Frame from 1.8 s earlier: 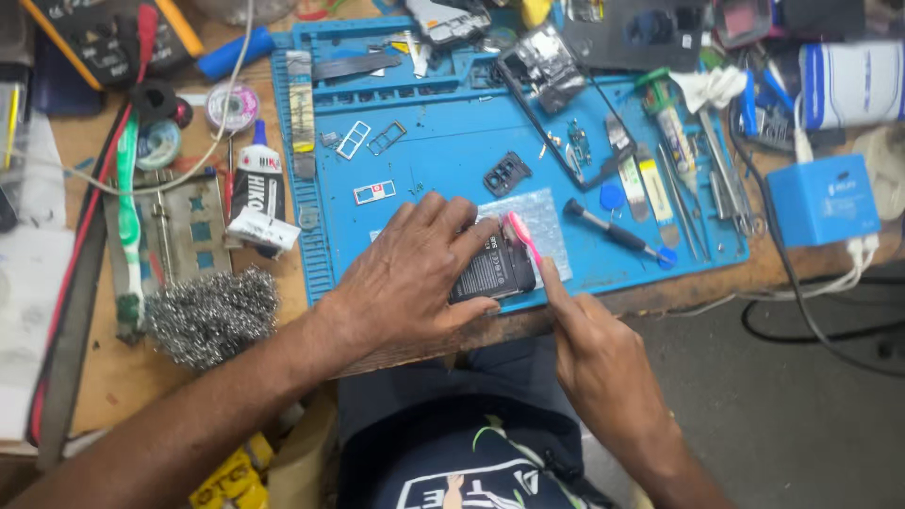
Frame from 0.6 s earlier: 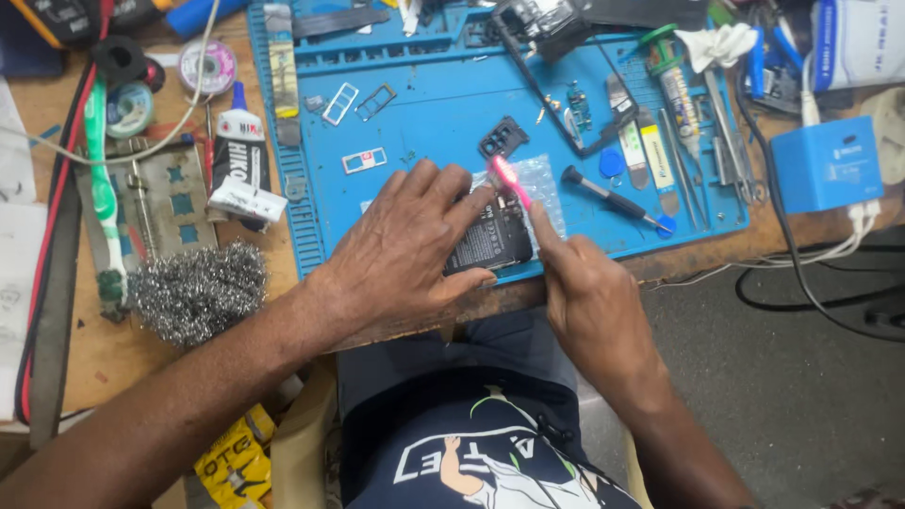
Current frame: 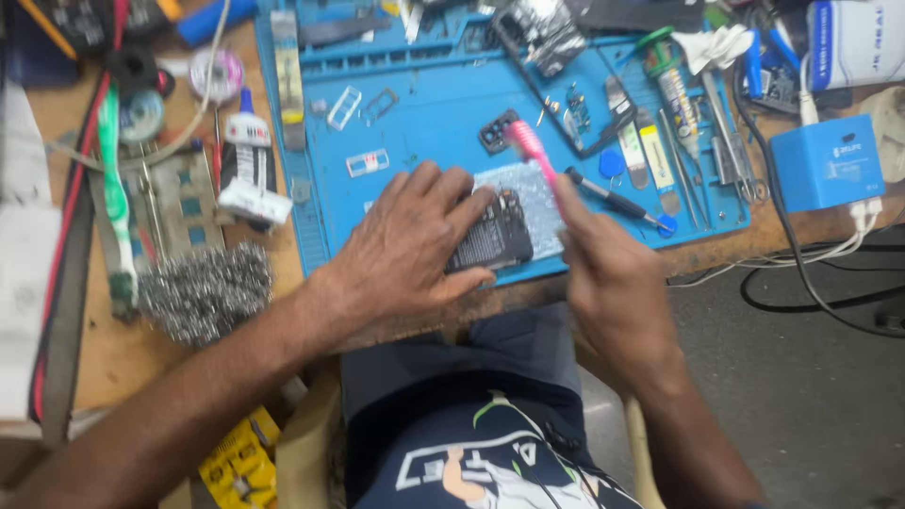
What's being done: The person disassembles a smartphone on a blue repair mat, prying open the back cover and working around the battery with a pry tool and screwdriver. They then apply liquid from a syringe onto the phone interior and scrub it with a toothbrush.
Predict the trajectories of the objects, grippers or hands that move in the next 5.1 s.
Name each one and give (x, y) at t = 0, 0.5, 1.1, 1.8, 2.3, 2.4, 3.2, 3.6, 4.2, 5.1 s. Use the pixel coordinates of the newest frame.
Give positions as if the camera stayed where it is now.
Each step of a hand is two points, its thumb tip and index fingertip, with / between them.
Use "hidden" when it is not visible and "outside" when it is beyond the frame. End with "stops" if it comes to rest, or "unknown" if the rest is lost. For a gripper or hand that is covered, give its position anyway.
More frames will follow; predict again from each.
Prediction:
pink toothbrush: (564, 206) (631, 236) (598, 216) (605, 205) (610, 202) (598, 212) (570, 286) (548, 286) (536, 280) (528, 281)
opened smartphone with exposed battery: (451, 239) (429, 232) (424, 235) (429, 236) (429, 237) (427, 235) (439, 250) (440, 249) (441, 256) (442, 259)
left hand: (481, 282)/(485, 189) (438, 297)/(485, 219) (437, 295)/(484, 220) (436, 298)/(482, 220) (437, 300)/(483, 221) (439, 298)/(485, 219) (473, 295)/(478, 201) (478, 294)/(476, 193) stops
right hand: (571, 253)/(575, 187) (611, 242)/(595, 211) (560, 221)/(554, 212) (554, 222)/(553, 216) (552, 226)/(552, 219) (554, 223)/(555, 215) (554, 262)/(545, 213) (528, 253)/(522, 204) (508, 248)/(503, 201) (502, 244)/(494, 190)

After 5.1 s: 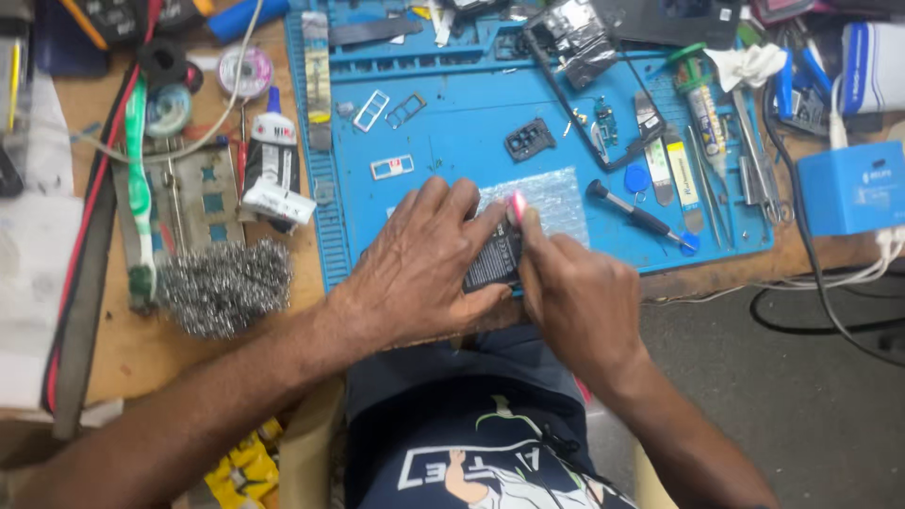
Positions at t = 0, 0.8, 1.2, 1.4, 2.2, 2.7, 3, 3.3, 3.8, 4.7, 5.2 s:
pink toothbrush: (546, 290) (668, 248) (764, 216) (614, 292) (547, 287) (555, 261) (600, 291) (580, 261) (677, 222) (707, 232) (704, 202)
opened smartphone with exposed battery: (461, 264) (461, 260) (457, 257) (456, 261) (456, 267) (460, 260) (460, 256) (460, 258) (454, 263) (442, 254) (442, 254)
left hand: (500, 298)/(504, 200) (497, 298)/(496, 206) (491, 303)/(494, 206) (492, 305)/(498, 207) (495, 302)/(495, 205) (498, 299)/(500, 206) (493, 302)/(495, 209) (494, 304)/(489, 214) (487, 310)/(488, 224) (435, 435)/(437, 403) (388, 426)/(421, 383)
right hand: (521, 251)/(516, 197) (655, 205)/(665, 164) (720, 200)/(735, 146) (603, 265)/(593, 222) (525, 260)/(516, 212) (540, 225)/(532, 183) (579, 252)/(573, 213) (543, 223)/(534, 184) (642, 204)/(655, 160) (687, 230)/(695, 202) (686, 205)/(698, 177)

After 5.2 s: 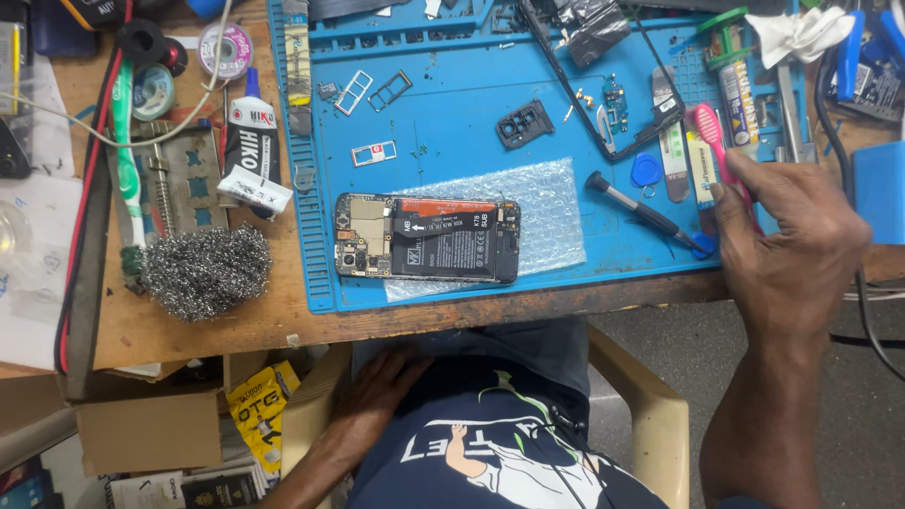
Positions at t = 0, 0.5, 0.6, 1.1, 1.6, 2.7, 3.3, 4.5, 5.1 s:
flux paste syringe with green plunger: (737, 91) (737, 91) (737, 91) (737, 91) (737, 91) (737, 91) (737, 91) (737, 91) (896, 61)
left hand: (397, 394)/(430, 357) (470, 269)/(464, 187) (493, 254)/(483, 168) (485, 267)/(487, 189) (485, 264)/(490, 181) (495, 229)/(491, 197) (474, 199)/(470, 170) (394, 280)/(371, 252) (399, 279)/(377, 249)
right hand: (720, 192)/(735, 160) (674, 212)/(689, 190) (626, 238)/(634, 219) (585, 247)/(592, 230) (576, 245)/(580, 222) (589, 242)/(593, 214) (602, 251)/(608, 225) (771, 96)/(784, 64) (852, 98)/outside

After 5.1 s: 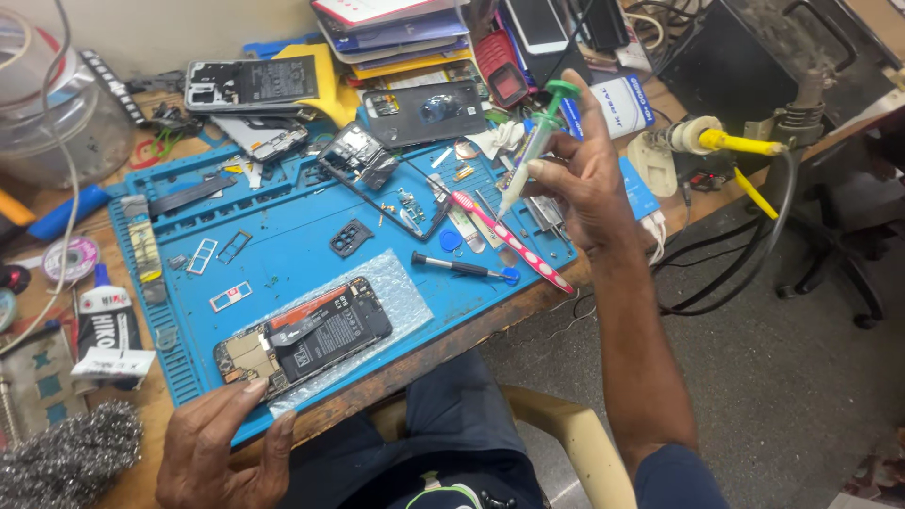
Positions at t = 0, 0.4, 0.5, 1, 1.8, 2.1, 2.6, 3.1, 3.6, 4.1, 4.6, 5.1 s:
flux paste syringe with green plunger: (533, 148) (533, 149) (534, 148) (534, 156) (505, 181) (506, 189) (499, 175) (503, 164) (493, 177) (475, 204) (437, 232) (423, 236)
left hand: (290, 411)/(257, 389) (295, 408)/(262, 380) (296, 408)/(264, 380) (294, 405)/(260, 379) (283, 406)/(245, 376) (280, 408)/(245, 376) (290, 406)/(251, 379) (293, 406)/(255, 380) (300, 401)/(263, 373) (309, 403)/(272, 374) (336, 396)/(294, 340) (341, 396)/(299, 341)
right hand: (532, 170)/(574, 75) (525, 153)/(589, 92) (536, 148)/(594, 102) (550, 143)/(581, 119) (507, 210)/(511, 103) (514, 213)/(495, 108) (500, 205)/(510, 102) (499, 179)/(545, 107) (486, 193)/(551, 128) (466, 214)/(547, 160) (428, 246)/(497, 186) (421, 252)/(483, 193)

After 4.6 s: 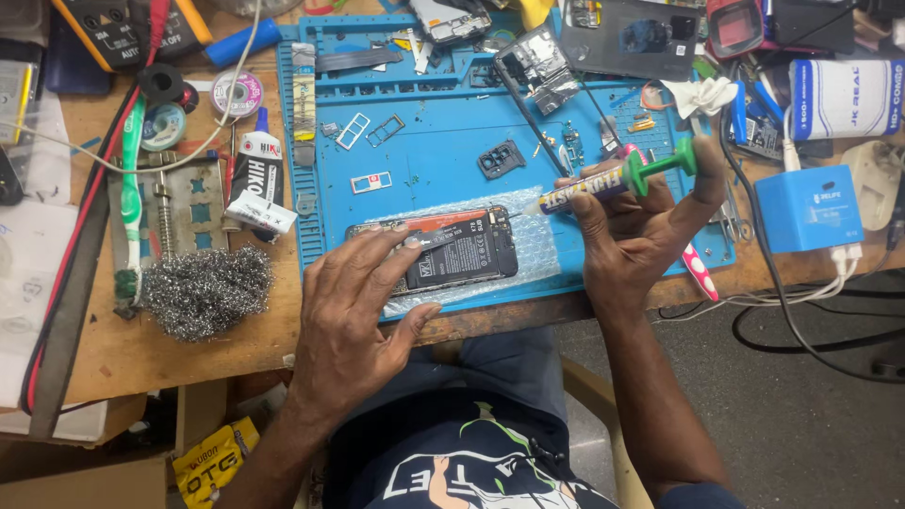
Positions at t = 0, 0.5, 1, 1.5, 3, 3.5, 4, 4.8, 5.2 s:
flux paste syringe with green plunger: (608, 182) (590, 181) (596, 173) (590, 169) (590, 177) (586, 180) (589, 182) (600, 182) (587, 194)
right hand: (573, 193)/(694, 150) (561, 197)/(672, 153) (566, 187)/(678, 141) (562, 182)/(669, 134) (563, 186)/(670, 142) (560, 191)/(664, 147) (563, 194)/(669, 153) (568, 196)/(683, 158) (560, 205)/(665, 172)

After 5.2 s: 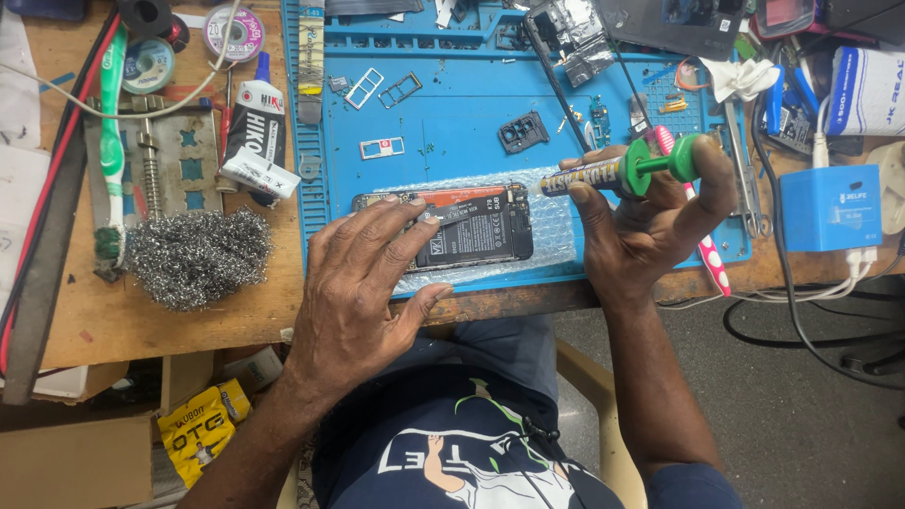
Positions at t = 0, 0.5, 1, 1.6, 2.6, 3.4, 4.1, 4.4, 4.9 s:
flux paste syringe with green plunger: (608, 174) (608, 173) (612, 171) (613, 174) (619, 176) (620, 178) (629, 176) (679, 167) (570, 134)
left hand: (447, 296)/(431, 225) (448, 297)/(431, 227) (447, 296)/(430, 224) (446, 292)/(420, 212) (447, 294)/(421, 212) (448, 295)/(422, 213) (445, 291)/(416, 208) (423, 278)/(391, 206) (478, 321)/(469, 235)
right hand: (577, 185)/(697, 155) (578, 184)/(697, 156) (579, 183)/(703, 154) (578, 184)/(695, 157) (582, 186)/(702, 161) (584, 188)/(706, 164) (600, 183)/(741, 173) (641, 176)/(800, 180) (546, 161)/(692, 121)

